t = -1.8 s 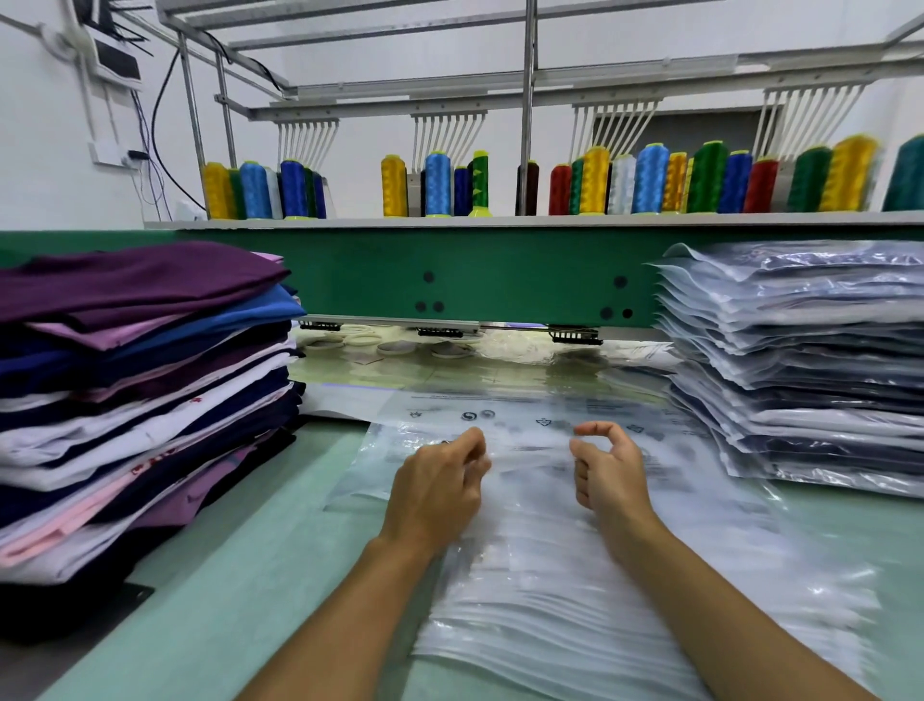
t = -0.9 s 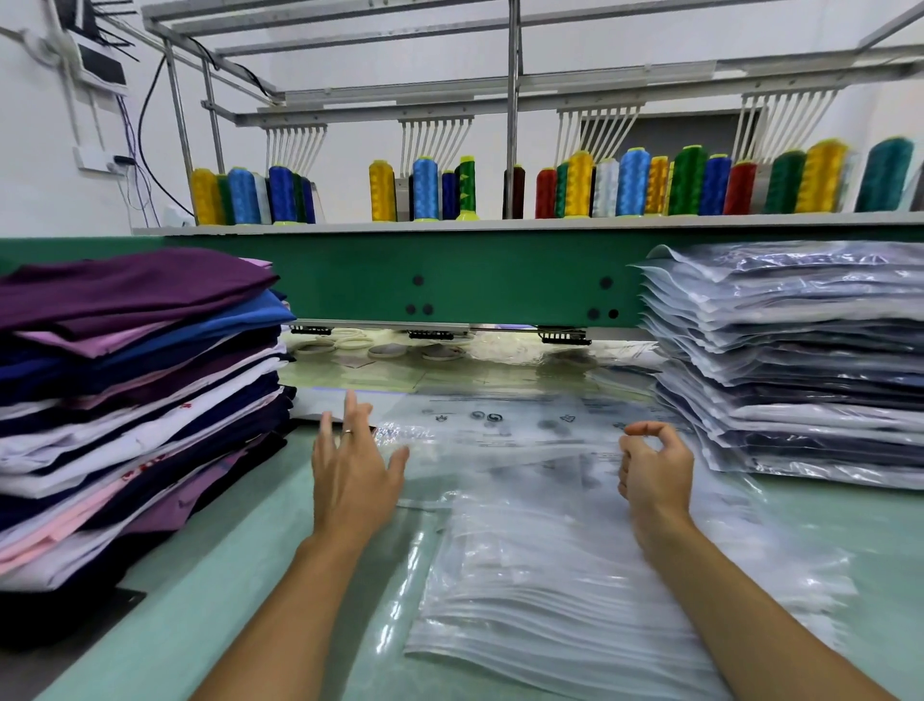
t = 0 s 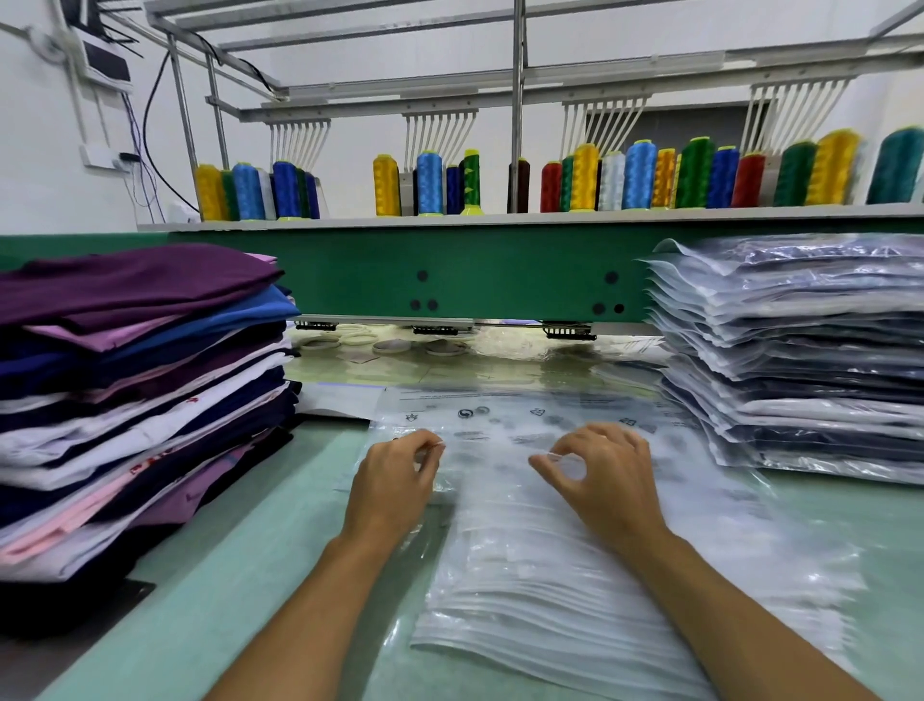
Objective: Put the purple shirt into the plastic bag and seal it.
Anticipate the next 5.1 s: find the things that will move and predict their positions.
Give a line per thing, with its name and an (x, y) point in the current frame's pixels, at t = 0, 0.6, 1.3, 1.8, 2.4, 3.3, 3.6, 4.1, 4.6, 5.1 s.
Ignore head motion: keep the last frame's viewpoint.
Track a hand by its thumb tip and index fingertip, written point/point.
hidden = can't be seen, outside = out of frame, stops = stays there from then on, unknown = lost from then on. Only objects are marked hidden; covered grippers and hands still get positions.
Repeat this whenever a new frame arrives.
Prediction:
dark purple shirt: (139, 283) (139, 283) (139, 283) (139, 283) (121, 249) (96, 293) (136, 307) (149, 329) (194, 320) (407, 301)
clear plastic zip bag: (498, 451) (495, 447) (495, 453) (479, 445) stops
left hand: (436, 446)/(441, 451) (387, 477)/(436, 417) (463, 490)/(454, 477) (447, 459)/(438, 438) (139, 303)/(109, 293) (87, 206)/(86, 227) (81, 266)/outside (145, 269)/(148, 247) (174, 254)/(193, 249) (388, 329)/(399, 309)
right hand: (541, 459)/(552, 457) (600, 476)/(560, 405) (535, 484)/(550, 488) (493, 418)/(498, 432) (223, 303)/(210, 301) (200, 291)/(212, 274) (235, 308)/(284, 271) (211, 261)/(192, 274) (245, 285)/(250, 253) (437, 267)/(446, 246)

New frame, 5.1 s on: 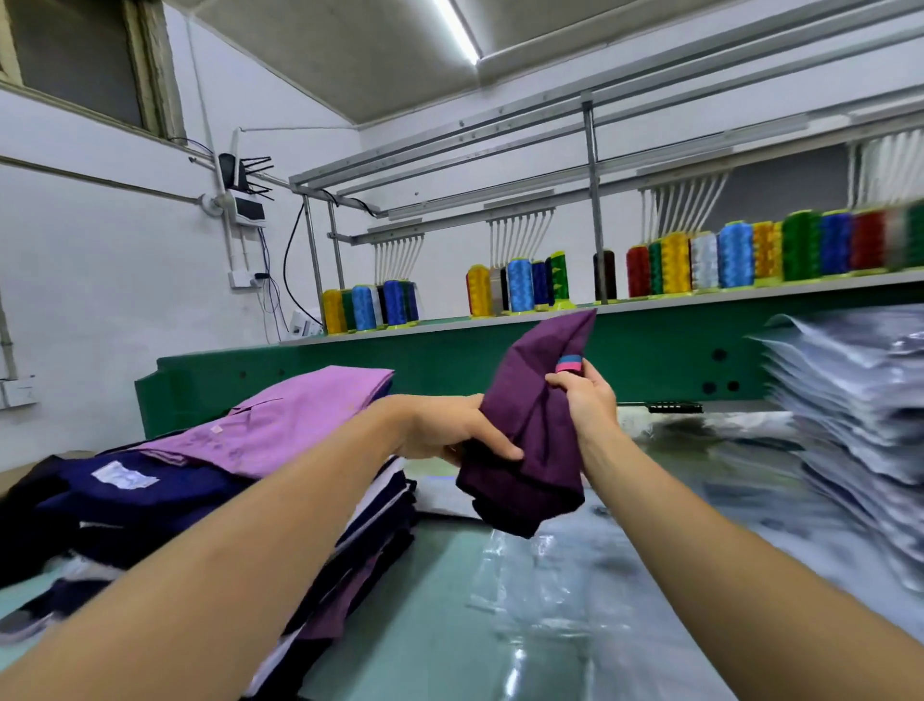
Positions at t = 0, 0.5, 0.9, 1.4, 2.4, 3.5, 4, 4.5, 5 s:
dark purple shirt: (531, 431) (689, 499) (775, 528) (757, 538) (750, 594) (660, 550) (610, 555) (607, 529) (597, 535)
clear plastic zip bag: (599, 564) (599, 564) (619, 562) (603, 556) (639, 550) (637, 540) (601, 545) (599, 532) (591, 534)
left hand: (515, 457)/(518, 430) (674, 524)/(649, 436) (619, 638)/(611, 590) (554, 578)/(538, 570) (635, 486)/(612, 509) (632, 462)/(632, 472) (610, 484)/(616, 484) (606, 522)/(611, 520) (547, 591)/(557, 567)
right hand: (546, 382)/(552, 360) (658, 449)/(647, 411) (741, 482)/(687, 454) (736, 490)/(661, 457) (727, 555)/(660, 558) (620, 500)/(611, 497) (610, 506)/(606, 508) (590, 590)/(567, 554) (667, 600)/(640, 590)

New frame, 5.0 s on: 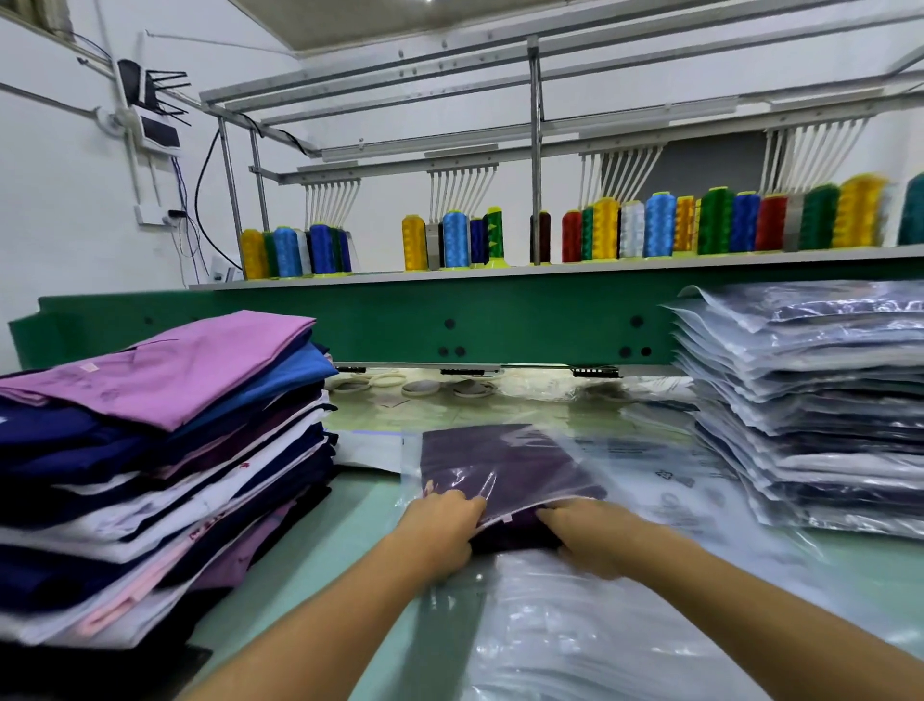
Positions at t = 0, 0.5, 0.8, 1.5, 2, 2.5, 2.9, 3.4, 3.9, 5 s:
dark purple shirt: (505, 481) (504, 485) (498, 497) (504, 514) (499, 513) (510, 516) (500, 517) (499, 503) (485, 514) (517, 505)
clear plastic zip bag: (505, 484) (504, 490) (498, 501) (504, 522) (499, 516) (510, 519) (500, 523) (499, 509) (485, 520) (513, 510)
left hand: (456, 534)/(468, 513) (423, 522)/(442, 528) (385, 565)/(407, 568) (442, 467)/(441, 454) (477, 450)/(476, 432) (459, 454)/(428, 442) (473, 470)/(454, 445) (461, 534)/(436, 503) (424, 528)/(401, 524) (417, 499)/(409, 488)
right hand: (564, 538)/(542, 530) (598, 536)/(587, 522) (622, 543)/(606, 547) (555, 456)/(553, 448) (482, 451)/(484, 432) (527, 448)/(545, 431) (504, 464)/(507, 436) (503, 546)/(517, 503) (517, 530)/(523, 504) (470, 523)/(479, 533)

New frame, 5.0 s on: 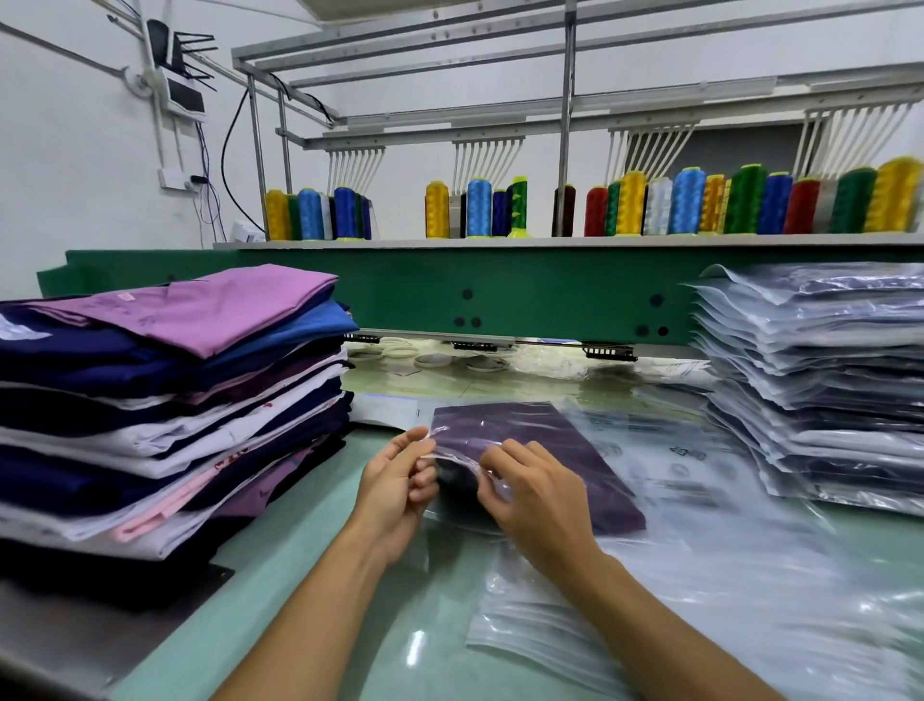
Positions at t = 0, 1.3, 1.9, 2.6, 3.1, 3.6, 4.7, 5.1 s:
dark purple shirt: (531, 455) (492, 444) (503, 437) (515, 376) (542, 337) (596, 295) (878, 277) (887, 272)
clear plastic zip bag: (527, 460) (492, 447) (498, 440) (510, 381) (542, 346) (596, 302) (879, 278) (887, 273)
left hand: (434, 446)/(426, 436) (369, 456)/(359, 445) (479, 433)/(465, 446) (471, 364)/(474, 348) (503, 305)/(513, 291) (490, 281)/(491, 269) (732, 256)/(723, 257) (751, 263)/(752, 268)
right hand: (485, 468)/(493, 477) (593, 461)/(604, 468) (574, 470)/(590, 472) (602, 418)/(598, 419) (603, 398)/(589, 411) (702, 282)/(692, 281) outside outside

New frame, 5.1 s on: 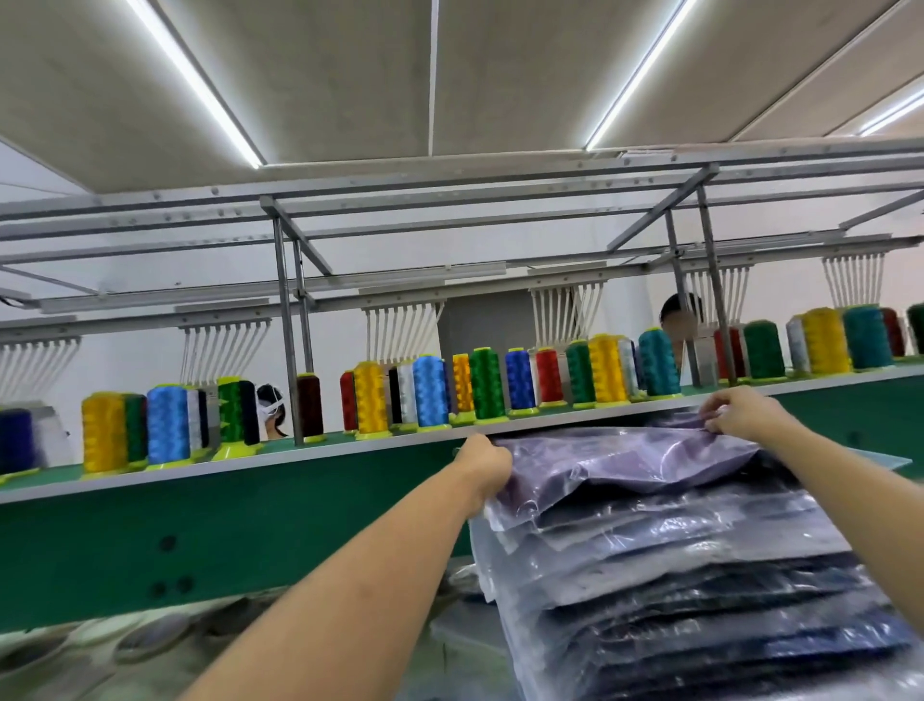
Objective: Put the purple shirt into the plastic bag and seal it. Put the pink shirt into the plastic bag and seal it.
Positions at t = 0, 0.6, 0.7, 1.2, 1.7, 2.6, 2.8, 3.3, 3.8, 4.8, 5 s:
dark purple shirt: (621, 460) (624, 465) (598, 477) stops
clear plastic zip bag: (621, 463) (625, 469) (597, 481) stops
left hand: (493, 469)/(499, 470) (505, 451)/(488, 443) (501, 439)/(483, 428) (311, 578)/(281, 598) outside outside outside outside outside outside outside
right hand: (707, 427)/(702, 423) (658, 415)/(655, 410) (623, 421)/(622, 418) (358, 578)/(370, 569) outside outside outside outside outside outside outside

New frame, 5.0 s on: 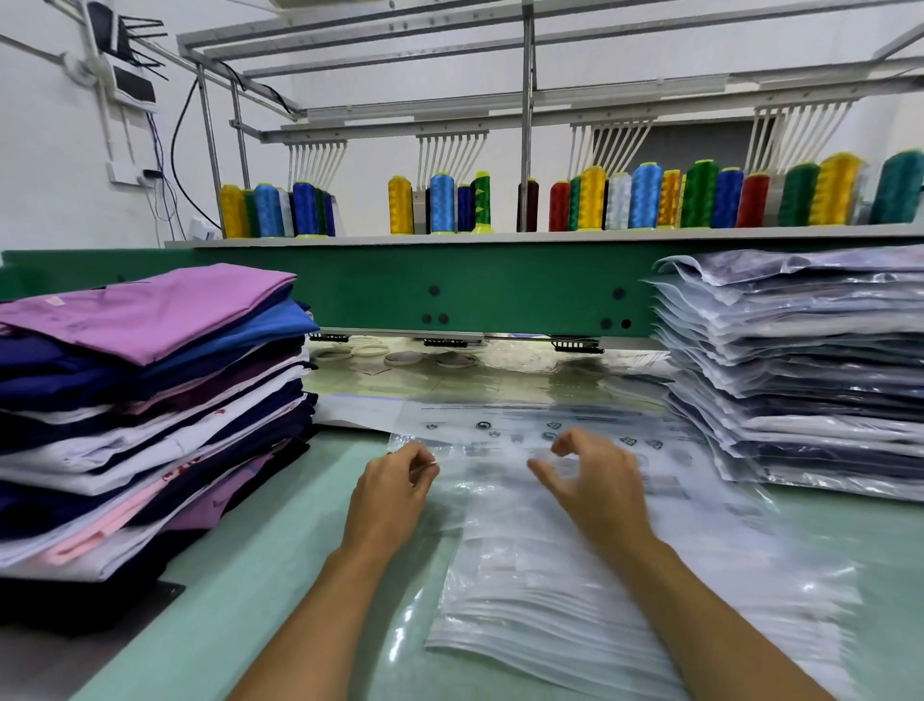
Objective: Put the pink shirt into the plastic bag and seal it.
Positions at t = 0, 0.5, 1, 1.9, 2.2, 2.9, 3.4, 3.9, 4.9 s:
pink shirt: (150, 309) (150, 309) (150, 309) (209, 295) (222, 280) (206, 344) (248, 360) (346, 352) (603, 458)
clear plastic zip bag: (502, 463) (494, 460) (495, 469) (449, 440) (449, 440) (449, 440) (449, 440) (449, 440) (473, 456)
left hand: (431, 466)/(428, 471) (383, 490)/(432, 430) (453, 503)/(435, 499) (152, 315)/(130, 307) (155, 266)/(124, 266) (93, 300)/(25, 300) (217, 255)/(220, 273) (310, 271)/(292, 249) (452, 512)/(440, 493)
right hand: (533, 464)/(549, 455) (590, 485)/(553, 422) (522, 501)/(538, 495) (278, 337)/(273, 345) (205, 274)/(196, 294) (253, 326)/(280, 297) (233, 252)/(205, 271) (309, 285)/(314, 278) (594, 414)/(573, 401)

